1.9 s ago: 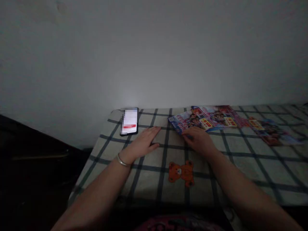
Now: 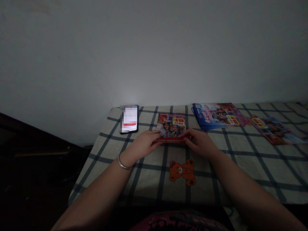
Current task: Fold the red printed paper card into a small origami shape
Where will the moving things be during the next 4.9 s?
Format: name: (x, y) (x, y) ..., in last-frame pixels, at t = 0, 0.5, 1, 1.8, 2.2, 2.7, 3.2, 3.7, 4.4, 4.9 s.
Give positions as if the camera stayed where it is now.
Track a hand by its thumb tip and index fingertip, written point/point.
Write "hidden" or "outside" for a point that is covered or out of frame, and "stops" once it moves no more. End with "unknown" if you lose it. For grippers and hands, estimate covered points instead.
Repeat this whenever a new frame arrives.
red printed paper card: (171, 129) (171, 138) stops
left hand: (161, 142)/(163, 138) (161, 141)/(164, 132) (162, 139)/(164, 125) (165, 141)/(168, 134) (165, 140)/(167, 133) (165, 133)/(162, 125) (164, 133)/(159, 126) (163, 131)/(162, 127) (158, 128)/(161, 126) (157, 126)/(160, 126)
right hand: (185, 139)/(183, 138) (184, 137)/(183, 138) (185, 134)/(186, 134) (183, 131)/(185, 131) (182, 133)/(182, 125) (181, 133)/(182, 125) (180, 133)/(182, 126) (181, 133)/(182, 126) (183, 131)/(182, 125) (183, 130)/(182, 126)

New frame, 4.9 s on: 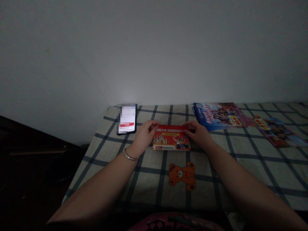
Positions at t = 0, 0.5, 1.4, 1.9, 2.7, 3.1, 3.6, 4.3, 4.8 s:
left hand: (156, 127)/(159, 126) (158, 128)/(160, 125) (156, 127)/(160, 126) (158, 127)/(160, 127) (159, 127)/(161, 126) (159, 128)/(161, 127) (160, 131)/(161, 130) (169, 144)/(164, 132) (171, 147)/(164, 130)
right hand: (183, 131)/(183, 126) (185, 129)/(184, 125) (185, 129)/(184, 125) (184, 129)/(182, 126) (184, 129)/(181, 126) (183, 131)/(174, 131) (178, 136)/(175, 130) (173, 144)/(175, 131) (172, 146)/(175, 130)

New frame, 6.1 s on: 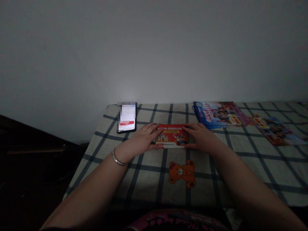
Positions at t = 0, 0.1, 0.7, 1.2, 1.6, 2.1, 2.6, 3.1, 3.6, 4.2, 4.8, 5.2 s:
red printed paper card: (172, 136) (172, 136) (172, 136) (172, 136) (171, 132) (170, 130) (170, 130) (167, 129) (165, 127) (166, 126) (167, 126) (168, 126)
left hand: (159, 147)/(162, 129) (159, 147)/(162, 130) (159, 147)/(163, 129) (165, 148)/(170, 137) (171, 145)/(171, 140) (169, 137)/(168, 138) (171, 137)/(169, 139) (167, 135)/(166, 137) (164, 133)/(164, 133) (163, 133)/(166, 131) (165, 135)/(167, 134) (164, 135)/(166, 135)
right hand: (184, 146)/(182, 128) (184, 145)/(182, 128) (186, 145)/(181, 130) (178, 147)/(173, 137) (176, 144)/(172, 142) (176, 137)/(174, 138) (175, 137)/(173, 140) (180, 135)/(178, 136) (186, 131)/(184, 130) (180, 133)/(181, 135) (175, 136)/(176, 137) (175, 138)/(173, 140)

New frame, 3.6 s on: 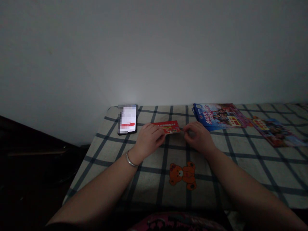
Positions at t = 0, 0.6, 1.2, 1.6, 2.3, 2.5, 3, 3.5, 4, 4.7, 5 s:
red printed paper card: (166, 128) (166, 128) (168, 127) (169, 128) (171, 127) (171, 127) (180, 123) (175, 128) (173, 129) (180, 137) (180, 137)
left hand: (164, 134)/(164, 135) (164, 134)/(166, 133) (165, 136)/(167, 136) (164, 137)/(166, 137) (159, 133)/(160, 133) (158, 133)/(159, 132) (156, 132)/(158, 133) (163, 136)/(166, 132) (164, 141)/(167, 140) (166, 147)/(172, 140) (166, 149)/(173, 143)
right hand: (186, 133)/(185, 132) (180, 135)/(181, 137) (176, 138)/(176, 139) (175, 140)/(174, 141) (183, 136)/(182, 137) (184, 134)/(184, 135) (198, 124)/(197, 126) (182, 139)/(182, 140) (181, 138)/(178, 136) (189, 149)/(187, 151) (186, 142)/(186, 142)

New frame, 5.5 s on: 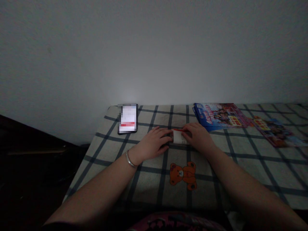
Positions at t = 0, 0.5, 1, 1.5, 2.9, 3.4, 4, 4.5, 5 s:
red printed paper card: (178, 137) (177, 136) (177, 137) (175, 141) (172, 136) (172, 134) (172, 135) (172, 135) (172, 137)
left hand: (167, 147)/(172, 142) (169, 142)/(171, 130) (173, 146)/(176, 134) (172, 142)/(172, 131) (160, 130)/(163, 127) (162, 129)/(164, 126) (161, 129)/(163, 125) (161, 128)/(163, 126) (161, 130)/(163, 129)
right hand: (183, 133)/(182, 133) (181, 131)/(181, 130) (179, 132)/(181, 130) (176, 137)/(179, 136) (180, 133)/(179, 130) (181, 132)/(180, 127) (181, 132)/(178, 128) (181, 130)/(179, 127) (180, 132)/(176, 130)

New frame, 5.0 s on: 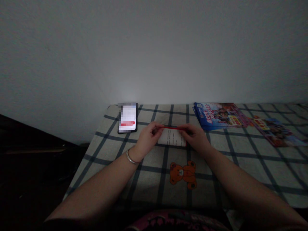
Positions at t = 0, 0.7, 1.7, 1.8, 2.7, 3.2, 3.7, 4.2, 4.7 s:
left hand: (162, 129)/(163, 128) (165, 134)/(169, 132) (167, 133)/(165, 136) (167, 133)/(167, 132) (159, 126)/(157, 127) (160, 127)/(160, 127) (160, 129)/(160, 130) (160, 129)/(159, 129) (158, 126)/(159, 125)
right hand: (180, 132)/(176, 129) (176, 134)/(175, 135) (181, 132)/(180, 134) (179, 134)/(178, 135) (179, 131)/(177, 126) stops

